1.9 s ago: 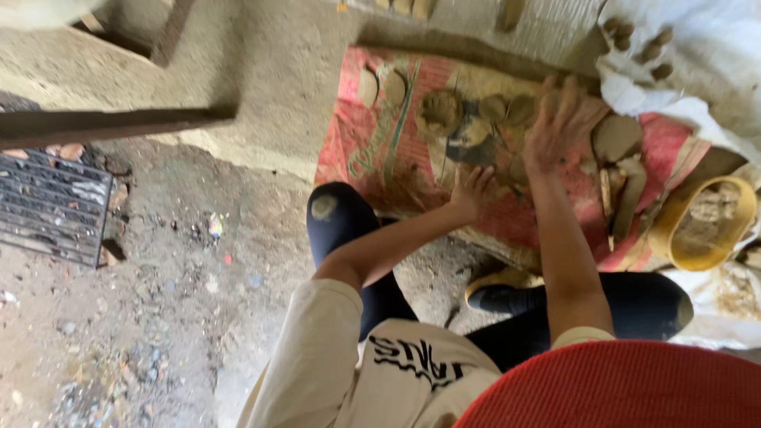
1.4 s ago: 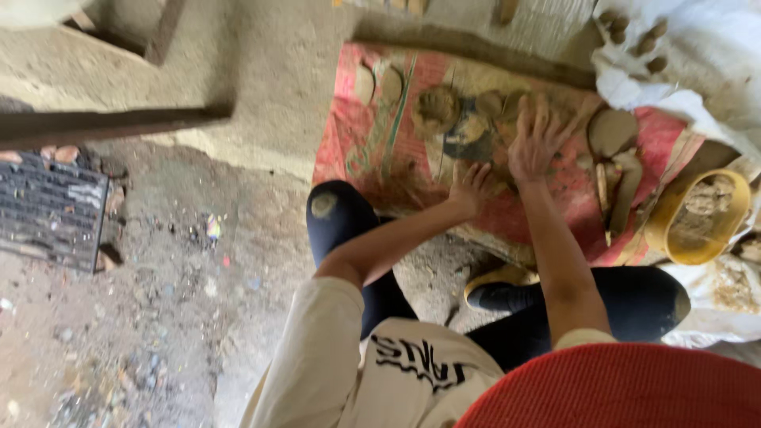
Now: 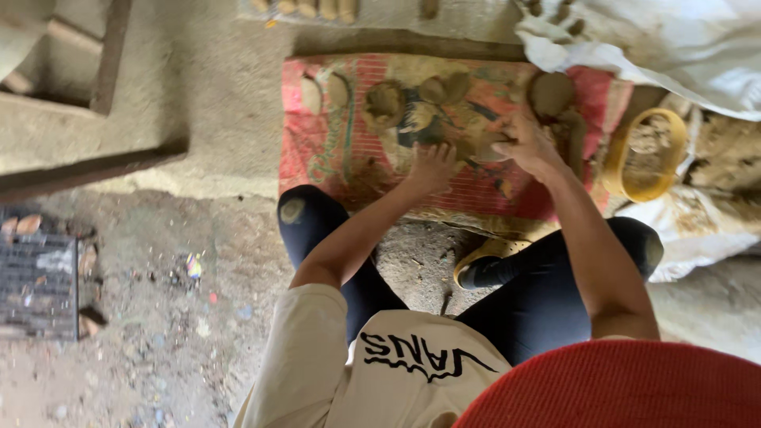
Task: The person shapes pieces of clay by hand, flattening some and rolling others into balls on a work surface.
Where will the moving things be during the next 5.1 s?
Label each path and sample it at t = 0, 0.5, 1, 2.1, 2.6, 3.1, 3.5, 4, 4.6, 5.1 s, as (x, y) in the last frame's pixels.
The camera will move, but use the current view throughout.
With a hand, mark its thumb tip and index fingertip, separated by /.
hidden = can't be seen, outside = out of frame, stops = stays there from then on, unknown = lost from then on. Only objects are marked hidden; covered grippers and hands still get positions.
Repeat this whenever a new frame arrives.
cupped clay petal: (493, 147) (494, 162) (490, 171) (468, 144) (463, 145) (461, 145) (456, 143) (450, 141) (455, 134) (450, 141)
left hand: (452, 190)/(457, 143) (509, 183)/(541, 138) (497, 184)/(529, 149) (481, 160)/(494, 108) (484, 165)/(490, 110) (476, 158)/(481, 129) (470, 156)/(475, 125) (466, 154)/(468, 109) (428, 136)/(428, 98) (420, 113)/(421, 80)
right hand: (493, 150)/(495, 128) (487, 165)/(490, 150) (483, 166)/(484, 157) (461, 143)/(460, 132) (467, 140)/(488, 86) (466, 142)/(514, 64) (459, 142)/(494, 63) (460, 141)/(486, 65) (463, 137)/(468, 120) (447, 106)/(451, 69)

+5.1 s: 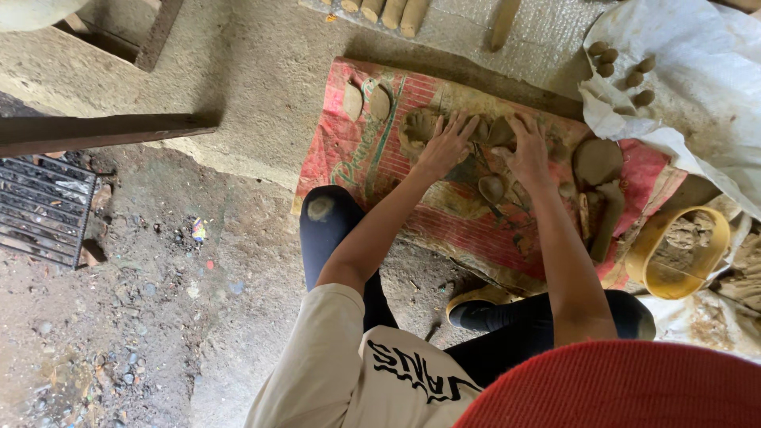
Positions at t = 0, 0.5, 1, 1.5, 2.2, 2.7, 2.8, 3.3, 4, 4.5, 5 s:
cupped clay petal: (491, 188) (491, 188) (489, 190) (500, 177) (507, 148) (505, 146) (504, 147) (505, 147) (512, 142) stops
clay petal piece: hidden hidden hidden hidden hidden hidden hidden hidden (480, 179) (499, 210) (474, 196)
left hand: (464, 148)/(475, 117) (461, 148)/(477, 120) (467, 161)/(473, 117) (480, 180)/(499, 131) (482, 181)/(490, 135) (484, 181)/(490, 134) (486, 181)/(491, 134) (496, 182)/(493, 132) (476, 152)/(491, 160) (509, 176)/(516, 176) (446, 180)/(454, 143)
right hand: (495, 151)/(510, 116) (494, 151)/(498, 119) (489, 196)/(485, 176) (498, 194)/(497, 159) (505, 165)/(512, 135) (505, 165)/(508, 134) (505, 164)/(507, 133) (505, 164)/(508, 132) (499, 187)/(508, 156) (496, 161)/(532, 123) (469, 169)/(487, 133)

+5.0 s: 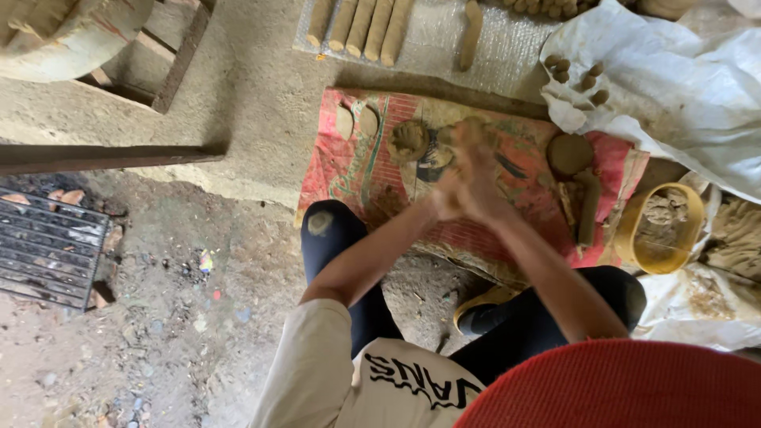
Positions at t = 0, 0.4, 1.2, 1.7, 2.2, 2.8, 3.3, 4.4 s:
clay petal piece: (459, 188) (455, 181) (483, 190) (498, 194) (498, 194) (498, 194) (498, 194) hidden
left hand: (434, 179)/(438, 144) (445, 139)/(464, 140) (454, 234)/(461, 203) (457, 232)/(461, 201) (457, 231)/(461, 200) (455, 235)/(461, 202) (455, 243)/(461, 203) (455, 244)/(460, 205)
right hand: (451, 162)/(463, 128) (463, 178)/(465, 155) (455, 167)/(480, 127) (478, 142)/(507, 111) (462, 159)/(481, 125) (461, 167)/(487, 134) (517, 148)/(524, 127) (505, 156)/(490, 129)

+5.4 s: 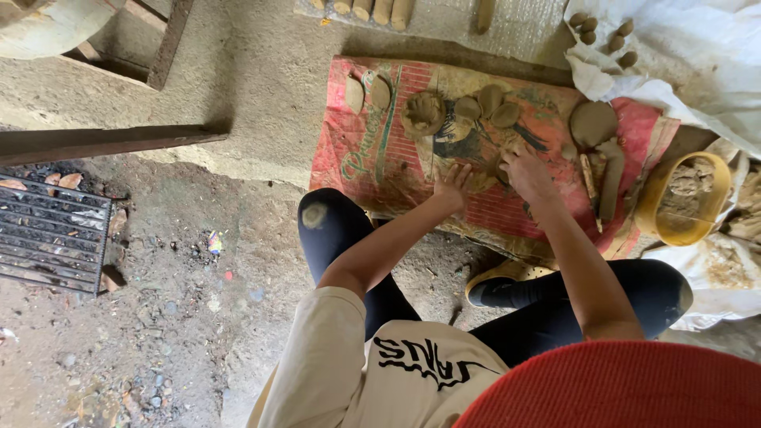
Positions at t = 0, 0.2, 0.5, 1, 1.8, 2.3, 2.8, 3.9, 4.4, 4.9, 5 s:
clay petal piece: (505, 174) (508, 172) (512, 169) (524, 152) (515, 170) (514, 173) (512, 169) (514, 177) (515, 179) (513, 171) (514, 172)
left hand: (464, 223)/(471, 177) (463, 219)/(471, 174) (465, 218)/(472, 174) (464, 206)/(471, 161) (520, 202)/(547, 137) (521, 194)/(544, 143) (526, 194)/(542, 138) (525, 193)/(539, 161) (524, 193)/(535, 166) (522, 187)/(534, 157) (524, 187)/(534, 156)
right hand: (507, 169)/(503, 159) (504, 168)/(508, 153) (508, 167)/(510, 153) (523, 149)/(524, 132) (505, 171)/(505, 155) (508, 174)/(507, 157) (516, 164)/(538, 124) (508, 175)/(566, 99) (510, 175)/(562, 103) (515, 172)/(560, 100) (517, 170)/(559, 99)

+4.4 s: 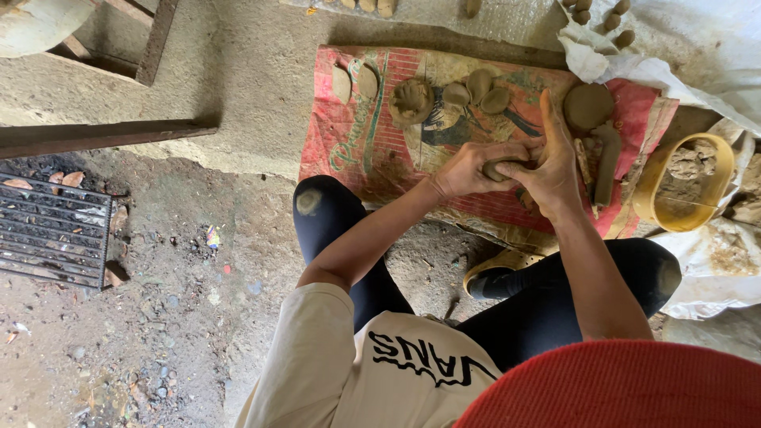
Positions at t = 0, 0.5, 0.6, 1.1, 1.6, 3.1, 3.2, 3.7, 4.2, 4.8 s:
clay petal piece: (503, 169) (502, 161) (502, 161) (528, 142) (490, 148) (487, 129) (493, 129) (508, 123) (511, 130) (499, 120)
left hand: (514, 183)/(524, 155) (513, 178)/(523, 147) (514, 177)/(523, 146) (490, 160)/(491, 93) (452, 156)/(452, 133) (497, 147)/(481, 111) (497, 143)/(486, 111) (504, 131)/(504, 113) (510, 137)/(514, 118) (509, 126)/(514, 92)
right hand: (499, 165)/(549, 91) (504, 162)/(546, 88) (506, 160)/(545, 87) (535, 142)/(543, 109) (496, 147)/(493, 125) (491, 132)/(494, 118) (494, 132)/(495, 112) (515, 125)/(518, 111) (520, 132)/(524, 121) (508, 126)/(524, 99)

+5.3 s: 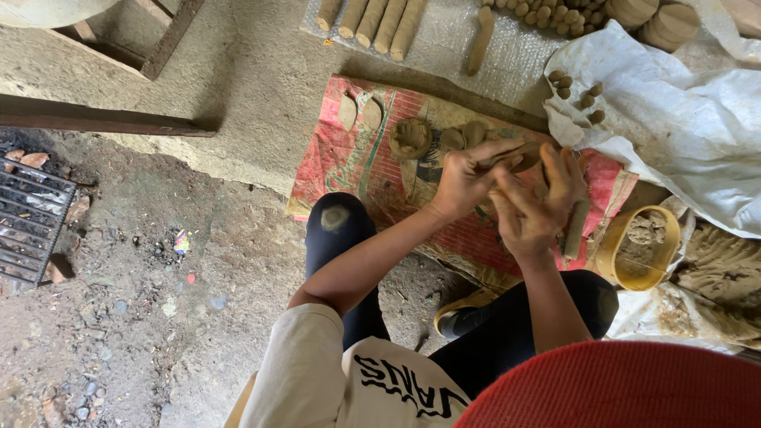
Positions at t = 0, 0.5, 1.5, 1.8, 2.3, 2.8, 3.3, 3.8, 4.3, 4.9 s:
clay petal piece: (511, 157) (502, 162) (463, 174) (465, 175) (466, 170) (463, 169) (466, 173) (453, 169) stops
small clay lump: (544, 189) (544, 189) (544, 189) (544, 189) (544, 189) (544, 189) (541, 192) (538, 195) (424, 287) hidden
left hand: (511, 166)/(520, 140) (504, 186)/(511, 143) (473, 194)/(462, 154) (472, 193)/(464, 157) (473, 188)/(467, 160) (463, 186)/(464, 166) (468, 190)/(467, 162) (438, 303)/(439, 286) (431, 261)/(451, 256) (432, 269)/(463, 272)
right hand: (498, 188)/(507, 171) (523, 168)/(529, 144) (488, 165)/(504, 141) (491, 167)/(495, 141) (491, 164)/(498, 144) (476, 171)/(481, 164) (500, 173)/(506, 167) (535, 206)/(546, 185) (431, 278)/(440, 258) (390, 329)/(414, 271)

